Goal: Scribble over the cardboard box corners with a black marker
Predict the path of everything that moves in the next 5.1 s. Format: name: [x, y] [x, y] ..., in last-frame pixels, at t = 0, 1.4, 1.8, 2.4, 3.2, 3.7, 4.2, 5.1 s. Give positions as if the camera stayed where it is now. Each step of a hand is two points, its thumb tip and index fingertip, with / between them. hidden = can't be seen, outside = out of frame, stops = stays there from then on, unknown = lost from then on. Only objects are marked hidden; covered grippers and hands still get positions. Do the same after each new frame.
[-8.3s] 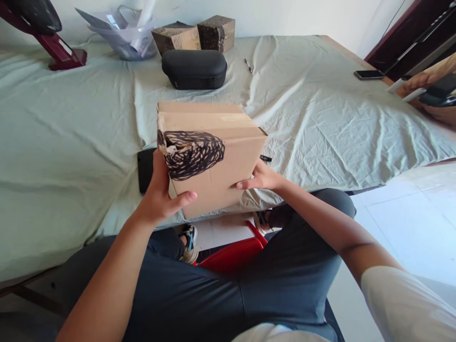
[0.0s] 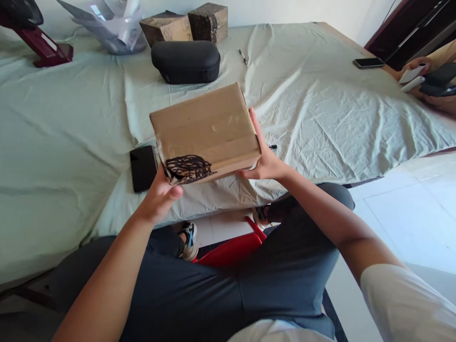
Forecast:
cardboard box with scribbled corner: [205, 135] [199, 161] [189, 160] [195, 154] [195, 155] [196, 155] hidden hidden
black marker: [272, 147] [272, 147] [272, 147] [262, 150] [255, 152] [279, 123] [327, 130] [290, 155]
left hand: [181, 190]/[186, 152] [203, 209]/[148, 132] [191, 196]/[137, 138] [191, 216]/[137, 138] [189, 212]/[136, 139] [192, 216]/[138, 143] unknown
right hand: [235, 176]/[232, 120] [233, 154]/[219, 150] [232, 155]/[222, 145] [246, 148]/[240, 143] [244, 159]/[245, 140] [268, 108]/[256, 116] [257, 76]/[236, 103] [226, 179]/[240, 190]

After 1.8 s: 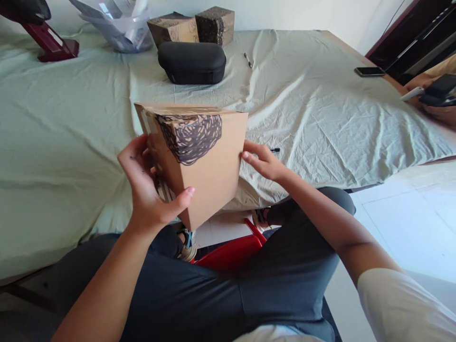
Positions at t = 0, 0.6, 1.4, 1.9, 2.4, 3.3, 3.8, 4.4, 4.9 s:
cardboard box with scribbled corner: [195, 160] [202, 155] [201, 155] [202, 155] hidden hidden [210, 152] [210, 153] [194, 146]
black marker: [274, 150] [265, 153] [259, 155] [285, 127] [339, 136] [309, 159] [330, 136] [341, 112] [327, 106]
left hand: [197, 196]/[146, 136] [195, 216]/[148, 137] [193, 212]/[146, 137] [196, 216]/[148, 141] unknown
right hand: [238, 157]/[227, 147] [250, 150]/[244, 145] [248, 161]/[248, 142] [275, 112]/[261, 119] [270, 80]/[245, 106] [240, 181]/[253, 192] [244, 160]/[267, 175] [255, 157]/[271, 164] [300, 103]/[294, 91]

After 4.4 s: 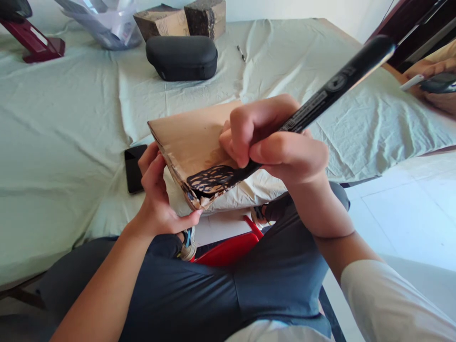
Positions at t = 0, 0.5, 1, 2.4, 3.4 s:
cardboard box with scribbled corner: [199, 152] [182, 146] [167, 137] [166, 140] [164, 140]
black marker: [317, 105] [316, 100] [255, 149] [268, 139] [263, 150]
black marker cap: hidden [238, 148] [238, 148] [272, 120] [245, 150]
left hand: [202, 214]/[157, 161] [193, 207]/[122, 142] [180, 204]/[109, 139] [182, 202]/[105, 136] [173, 193]/[102, 131]
right hand: [232, 158]/[253, 164] [290, 96]/[284, 83] [258, 154]/[253, 151] [270, 107]/[267, 134] [239, 149]/[240, 149]

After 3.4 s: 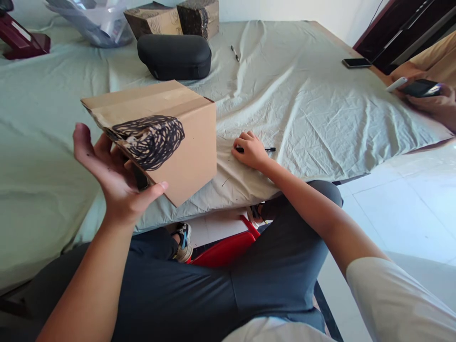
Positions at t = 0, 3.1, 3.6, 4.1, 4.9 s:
cardboard box with scribbled corner: [157, 140] [199, 148] [201, 152] [214, 122] [189, 132]
right hand: [234, 148]/[235, 149] [223, 184]/[222, 116] [220, 180]/[224, 118] [231, 169]/[220, 132] [251, 151]/[247, 147]

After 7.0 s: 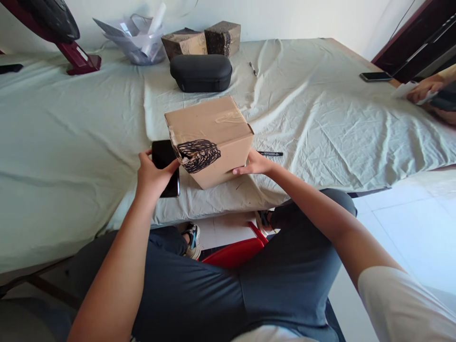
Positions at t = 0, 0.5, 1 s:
right hand: [233, 176]/[223, 137] [258, 157]/[252, 146] [252, 149]/[249, 151]

